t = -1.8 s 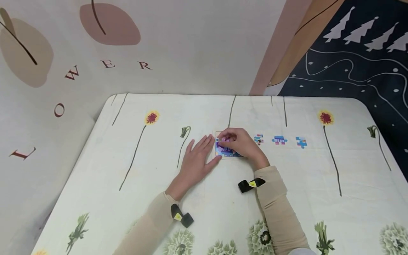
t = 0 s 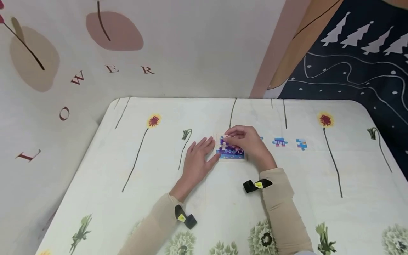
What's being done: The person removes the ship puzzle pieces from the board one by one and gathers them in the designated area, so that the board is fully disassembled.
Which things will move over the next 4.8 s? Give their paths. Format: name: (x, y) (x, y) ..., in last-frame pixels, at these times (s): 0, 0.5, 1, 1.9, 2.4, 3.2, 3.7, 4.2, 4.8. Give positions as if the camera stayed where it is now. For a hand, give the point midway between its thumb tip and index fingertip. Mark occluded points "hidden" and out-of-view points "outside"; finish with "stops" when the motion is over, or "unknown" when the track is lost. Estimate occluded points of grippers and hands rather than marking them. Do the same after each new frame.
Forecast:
purple ship bow puzzle piece: (224, 142) (260, 155) stops
right hand: (220, 138) (255, 151) (257, 154) (228, 142) (224, 144) stops

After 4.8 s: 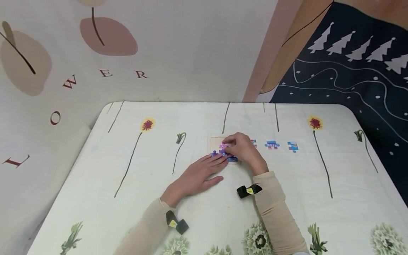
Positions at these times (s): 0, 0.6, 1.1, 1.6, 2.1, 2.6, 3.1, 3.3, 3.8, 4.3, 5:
pink center puzzle piece: (224, 149) (224, 148) (225, 147) (223, 147) (235, 139) (276, 159) stops
right hand: (218, 146) (218, 145) (217, 146) (216, 145) (229, 135) (270, 155) (271, 158) (272, 159) (266, 154) (223, 150) (222, 149)

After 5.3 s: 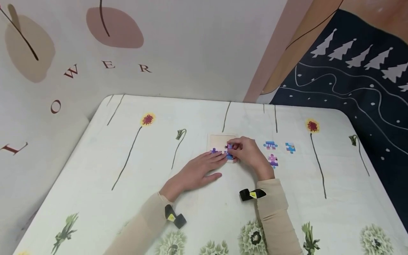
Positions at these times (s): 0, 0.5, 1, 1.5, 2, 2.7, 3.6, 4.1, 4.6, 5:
purple and pink ship stern puzzle piece: (229, 147) (230, 147) (231, 147) (231, 147) (232, 145) (295, 163) stops
right hand: (222, 147) (223, 147) (224, 145) (228, 144) (229, 142) (293, 158) (266, 143) (217, 142) (211, 146) (211, 148)

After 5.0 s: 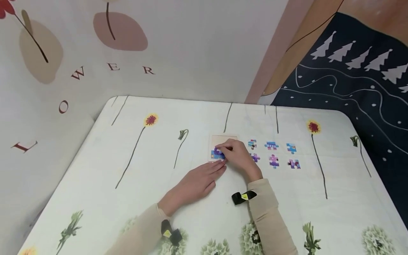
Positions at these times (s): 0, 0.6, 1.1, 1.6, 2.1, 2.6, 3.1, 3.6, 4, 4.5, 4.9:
blue corner puzzle piece with purple tab: (216, 154) (217, 153) (217, 152) (217, 152) (230, 141) (254, 173) stops
right hand: (212, 148) (212, 148) (212, 148) (211, 149) (228, 138) (253, 167) (252, 170) (230, 153) (218, 151) (217, 156) (218, 156)

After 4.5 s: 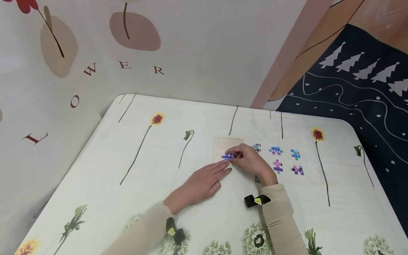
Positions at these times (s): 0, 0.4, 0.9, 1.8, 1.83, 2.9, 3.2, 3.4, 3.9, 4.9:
blue puzzle piece with portholes: (228, 157) (228, 157) (229, 154) (282, 182) (282, 182) (279, 182) (279, 182) hidden hidden hidden
right hand: (223, 157) (223, 158) (224, 154) (280, 179) (280, 179) (269, 171) (244, 158) (233, 156) stops

